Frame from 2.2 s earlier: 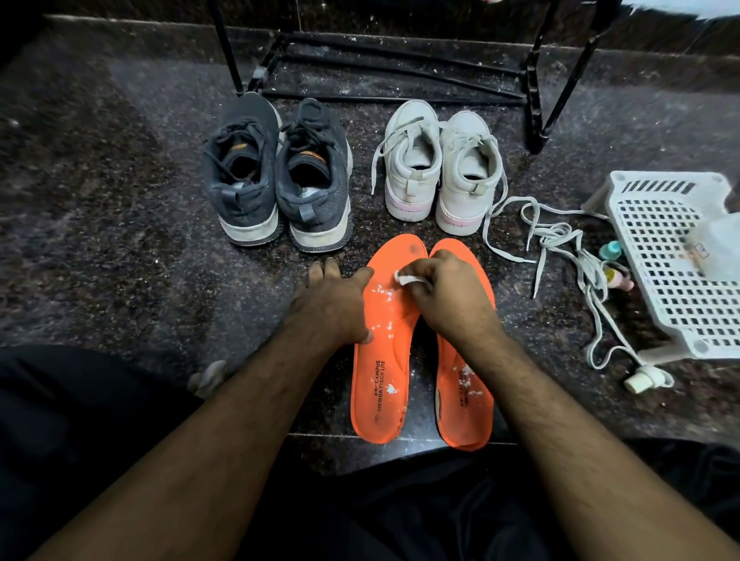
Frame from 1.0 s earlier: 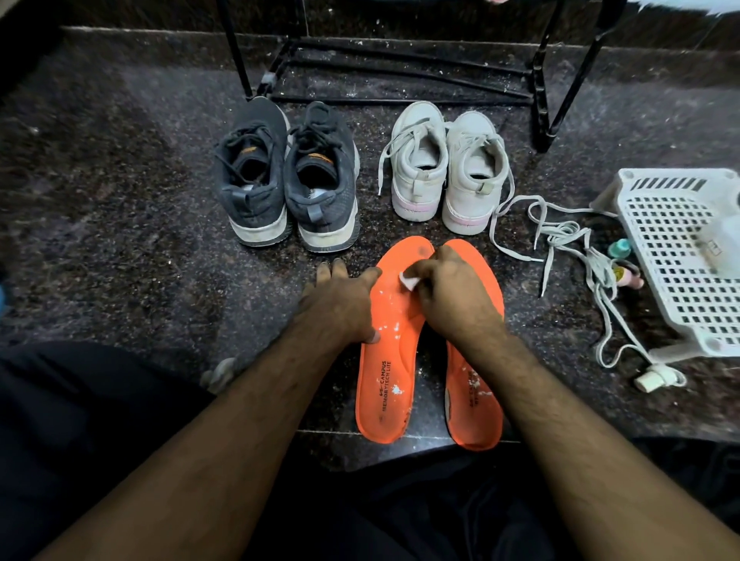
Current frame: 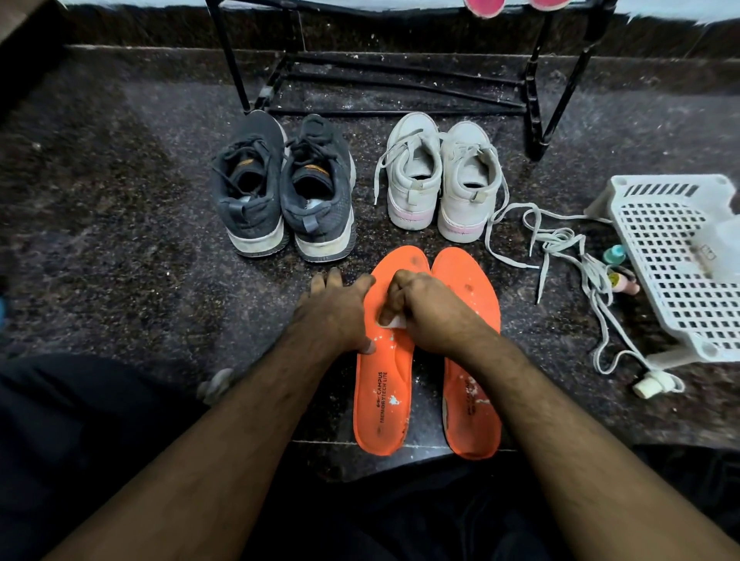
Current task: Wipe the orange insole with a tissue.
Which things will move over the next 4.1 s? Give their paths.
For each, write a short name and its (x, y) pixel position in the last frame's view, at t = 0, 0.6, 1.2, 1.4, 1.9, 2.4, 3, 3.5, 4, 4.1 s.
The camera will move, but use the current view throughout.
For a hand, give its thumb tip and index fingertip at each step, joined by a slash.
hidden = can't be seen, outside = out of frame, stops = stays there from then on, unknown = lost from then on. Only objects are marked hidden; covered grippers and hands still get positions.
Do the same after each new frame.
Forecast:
orange insole: (388, 349) (389, 350) (389, 349) (389, 349) (388, 349) (387, 350) (391, 359) (389, 367) (391, 376) (392, 375)
white tissue: (394, 323) (384, 325) (386, 304) (408, 287) (398, 291) (387, 289) (390, 288) (385, 305) (392, 280) (388, 286)
left hand: (375, 351)/(371, 273) (375, 353)/(370, 276) (375, 352)/(369, 273) (376, 352)/(369, 273) (375, 352)/(370, 273) (376, 352)/(369, 272) (378, 365)/(361, 285) (378, 362)/(375, 271) (376, 352)/(375, 271) (376, 353)/(370, 268)
right hand: (392, 320)/(384, 324) (390, 324)/(378, 321) (386, 302)/(385, 300) (415, 289)/(404, 282) (405, 291)/(394, 289) (391, 291)/(383, 290) (387, 286)/(387, 291) (386, 299)/(380, 300) (408, 291)/(393, 278) (410, 303)/(387, 291)

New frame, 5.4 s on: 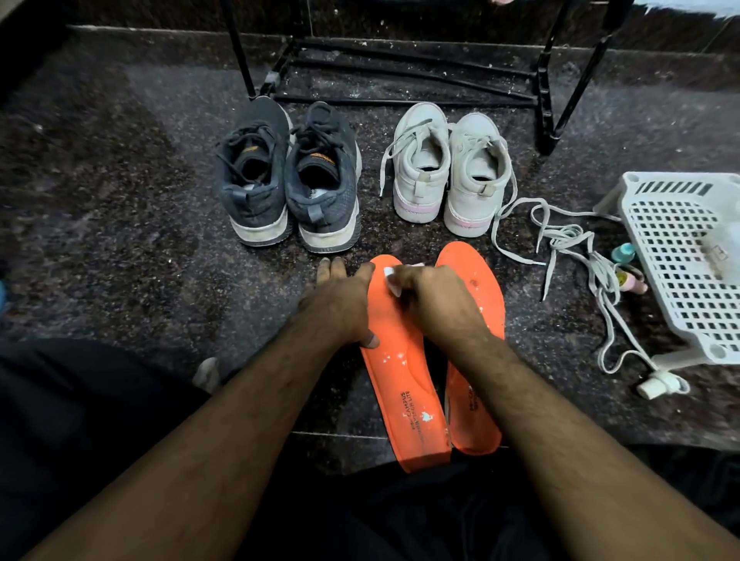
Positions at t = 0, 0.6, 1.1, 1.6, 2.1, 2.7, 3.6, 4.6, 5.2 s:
orange insole: (399, 363) (399, 362) (399, 363) (395, 360) (380, 335) (388, 341) (397, 323) (401, 319) (404, 315)
white tissue: (391, 273) (403, 276) (378, 290) (415, 270) (421, 276) (395, 286) (408, 290) hidden (422, 295)
left hand: (375, 346)/(367, 260) (376, 347)/(370, 260) (377, 348)/(370, 261) (375, 338)/(370, 260) (372, 302)/(374, 253) (360, 302)/(374, 272) (353, 294)/(375, 256) (365, 295)/(372, 248) (364, 297)/(373, 253)
right hand: (406, 295)/(395, 293) (408, 288)/(406, 280) (391, 307)/(379, 302) (416, 273)/(418, 273) (422, 275)/(418, 271) (403, 286)/(391, 281) (422, 289)/(403, 285) (403, 311)/(385, 310) (425, 296)/(408, 293)

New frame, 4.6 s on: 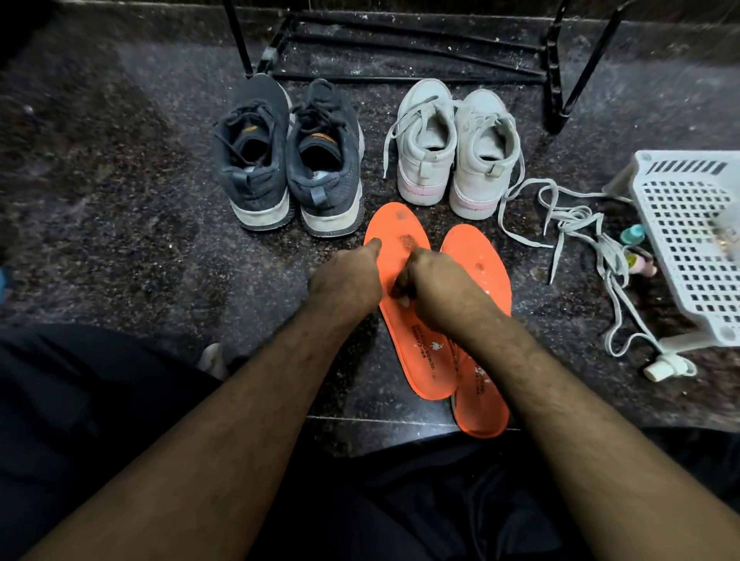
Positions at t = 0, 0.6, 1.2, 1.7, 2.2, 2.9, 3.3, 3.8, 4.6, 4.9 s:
white tissue: hidden (428, 279) (416, 284) (412, 286) (418, 277) (427, 259) (413, 285) (395, 306) (418, 261) (394, 294)
left hand: (369, 280)/(376, 232) (368, 281)/(377, 237) (403, 342)/(411, 253) (405, 340)/(413, 249) (404, 341)/(413, 248) (402, 342)/(407, 238) (401, 343)/(401, 235) (396, 344)/(393, 233) (403, 326)/(396, 240) (399, 327)/(395, 241)
right hand: (409, 295)/(390, 294) (431, 280)/(414, 277) (416, 285)/(410, 279) (413, 285)/(410, 277) (420, 275)/(423, 274) (425, 264)/(423, 262) (411, 293)/(410, 293) (404, 307)/(390, 305) (426, 259)/(423, 254) (392, 295)/(392, 286)

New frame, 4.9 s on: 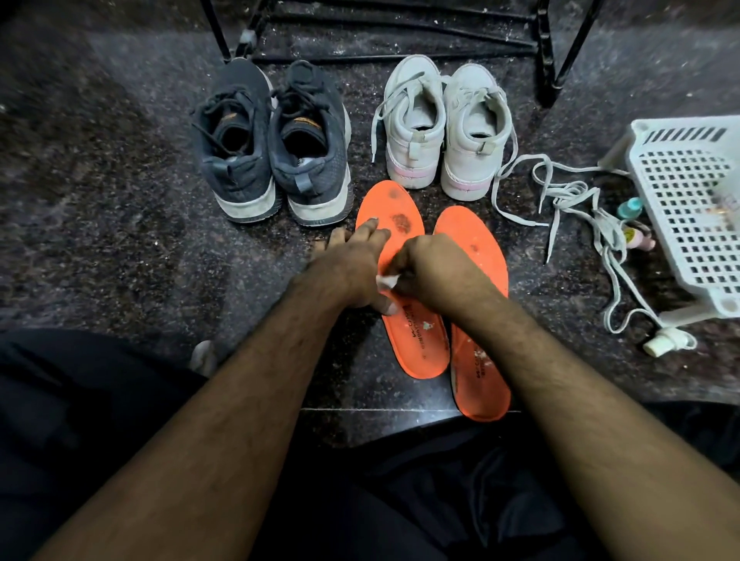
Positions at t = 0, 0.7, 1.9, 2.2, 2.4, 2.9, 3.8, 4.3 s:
white tissue: (387, 281) (389, 290) (415, 273) (431, 279) (435, 273) (424, 304) (421, 274) (428, 278)
left hand: (394, 314)/(386, 228) (393, 315)/(387, 227) (395, 298)/(389, 222) (397, 295)/(391, 218) (401, 289)/(392, 217) stops
right hand: (386, 282)/(386, 273) (401, 289)/(383, 283) (424, 280)/(411, 275) (431, 289)/(426, 266) (437, 279)/(426, 261) (416, 309)/(420, 302) (412, 284)/(414, 278) (420, 277)/(420, 270)

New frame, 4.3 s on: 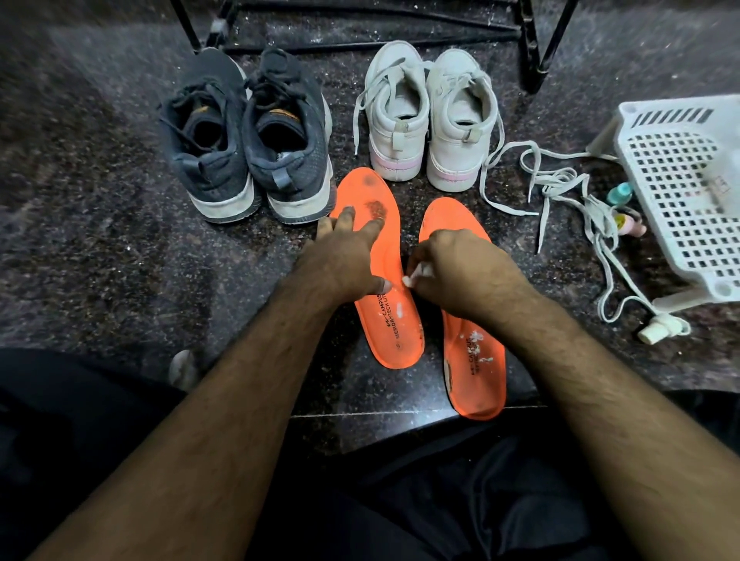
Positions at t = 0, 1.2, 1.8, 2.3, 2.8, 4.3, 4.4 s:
white tissue: (417, 274) (414, 294) (407, 292) (384, 293) (398, 309) (422, 306) (408, 289)
right hand: (409, 273)/(409, 265) (418, 286)/(406, 280) (405, 293)/(402, 299) (380, 303)/(373, 295) (390, 321)/(396, 320) (415, 292)/(410, 291) (406, 285)/(393, 286)

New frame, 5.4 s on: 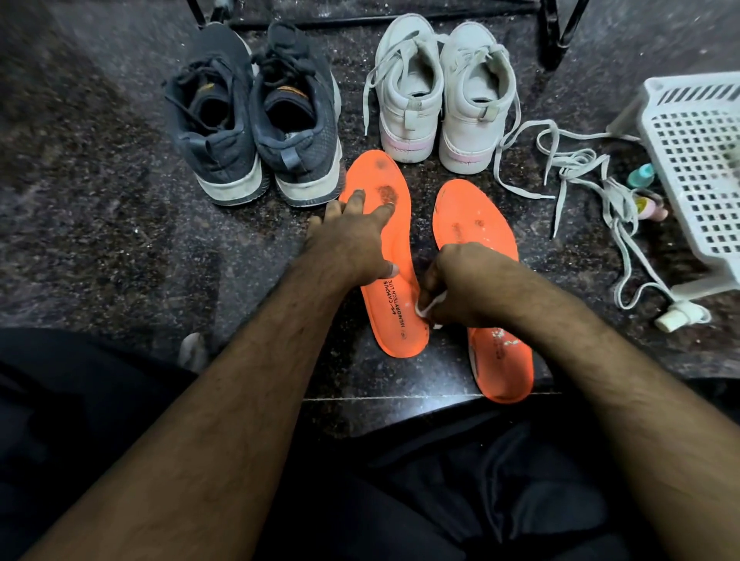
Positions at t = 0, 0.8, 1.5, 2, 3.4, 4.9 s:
white tissue: (429, 305) (421, 287) (428, 267) (420, 316) (406, 281) (383, 305)
left hand: (396, 269)/(388, 197) (401, 279)/(398, 198) (402, 279)/(398, 198) (402, 278)/(398, 199) (395, 270)/(397, 199) (359, 241)/(398, 202)
right hand: (428, 316)/(421, 310) (417, 289)/(415, 289) (419, 279)/(413, 275) (422, 328)/(407, 320) (406, 293)/(395, 287) (391, 311)/(372, 307)

